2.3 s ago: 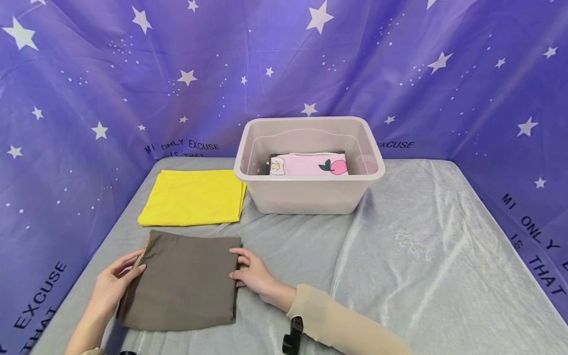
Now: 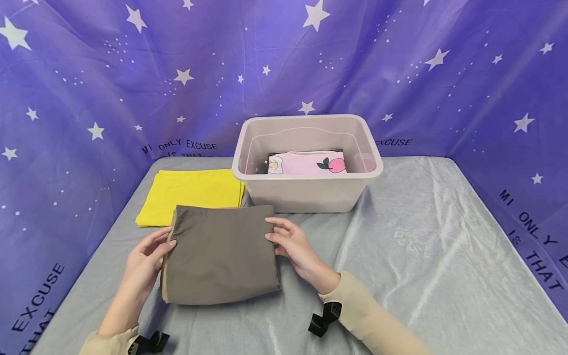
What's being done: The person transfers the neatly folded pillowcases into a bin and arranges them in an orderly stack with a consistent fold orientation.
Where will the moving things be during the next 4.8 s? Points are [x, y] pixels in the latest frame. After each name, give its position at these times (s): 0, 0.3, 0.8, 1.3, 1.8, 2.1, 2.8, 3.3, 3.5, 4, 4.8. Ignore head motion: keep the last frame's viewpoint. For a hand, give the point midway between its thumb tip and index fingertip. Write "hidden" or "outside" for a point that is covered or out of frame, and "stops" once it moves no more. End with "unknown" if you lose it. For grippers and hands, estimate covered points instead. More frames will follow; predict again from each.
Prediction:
folded gray-brown pillowcase: [221, 253] [230, 250] [243, 247] [256, 243] [268, 239] [275, 236] [285, 224] [291, 212] [294, 207] [299, 193] [304, 174]
left hand: [174, 236] [183, 232] [196, 226] [206, 224] [215, 219] [220, 216] [226, 205] [231, 193] [233, 188] [240, 172] [250, 153]
right hand: [269, 229] [276, 226] [291, 220] [306, 216] [321, 213] [330, 210] [345, 200] [352, 189] [354, 184] [358, 169] [360, 149]

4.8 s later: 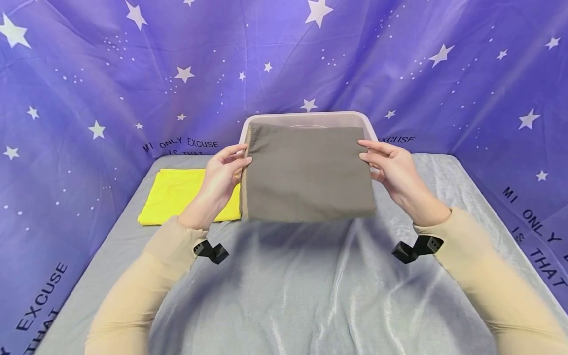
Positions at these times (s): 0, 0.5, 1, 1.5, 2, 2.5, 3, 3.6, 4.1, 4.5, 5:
folded gray-brown pillowcase: [307, 173] [308, 162] [310, 154] [310, 146] [308, 139] [308, 137] [308, 140] [310, 144] [297, 161] stops
left hand: [253, 151] [259, 141] [262, 134] [263, 125] [262, 120] [264, 118] [266, 121] [267, 126] [265, 129] [260, 125] [256, 130]
right hand: [364, 147] [361, 138] [359, 132] [360, 122] [357, 117] [356, 115] [355, 119] [355, 124] [358, 124] [354, 125] [344, 131]

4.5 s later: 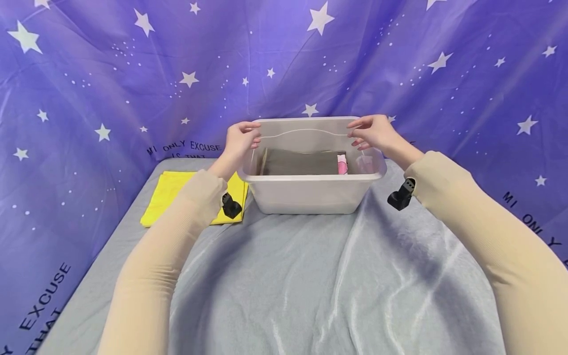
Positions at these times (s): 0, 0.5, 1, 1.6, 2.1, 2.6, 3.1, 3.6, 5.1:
left hand: [263, 129] [259, 134] [253, 143] [238, 159] [225, 175] [212, 187] [198, 196] [186, 203] [168, 207]
right hand: [355, 129] [344, 135] [336, 143] [323, 161] [307, 180] [291, 196] [277, 209] [269, 217] [249, 218]

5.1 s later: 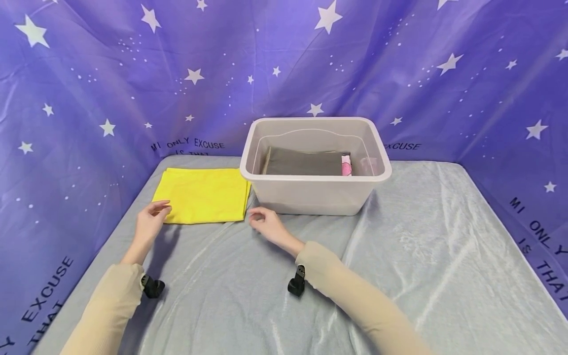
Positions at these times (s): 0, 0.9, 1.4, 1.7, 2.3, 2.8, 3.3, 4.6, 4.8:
folded yellow pillowcase: [201, 195] [201, 195] [201, 195] [201, 195] [205, 194] [205, 194] [204, 195] [190, 200] [189, 199]
left hand: [171, 205] [161, 198] [160, 198] [162, 200] [160, 202] [160, 202] [160, 202] [151, 196] [147, 196]
right hand: [252, 218] [246, 204] [245, 200] [244, 200] [243, 200] [243, 203] [243, 205] [233, 204] [232, 203]

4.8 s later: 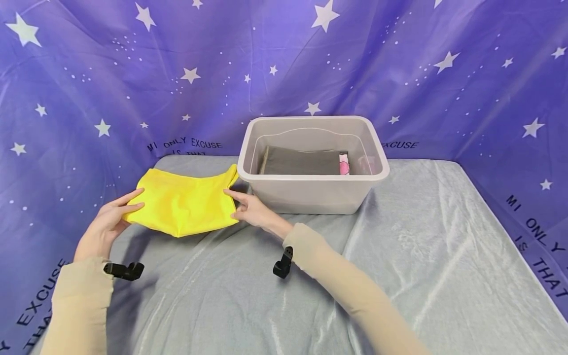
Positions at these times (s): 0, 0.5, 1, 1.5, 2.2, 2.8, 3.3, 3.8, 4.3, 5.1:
folded yellow pillowcase: [184, 202] [176, 200] [168, 195] [178, 186] [197, 173] [223, 164] [246, 159] [267, 152] [286, 147] [307, 144]
left hand: [144, 196] [130, 197] [116, 196] [119, 189] [137, 172] [166, 155] [193, 142] [216, 137] [233, 137] [254, 136]
right hand: [230, 204] [226, 201] [225, 196] [237, 188] [261, 176] [286, 168] [308, 164] [329, 159] [348, 154] [368, 148]

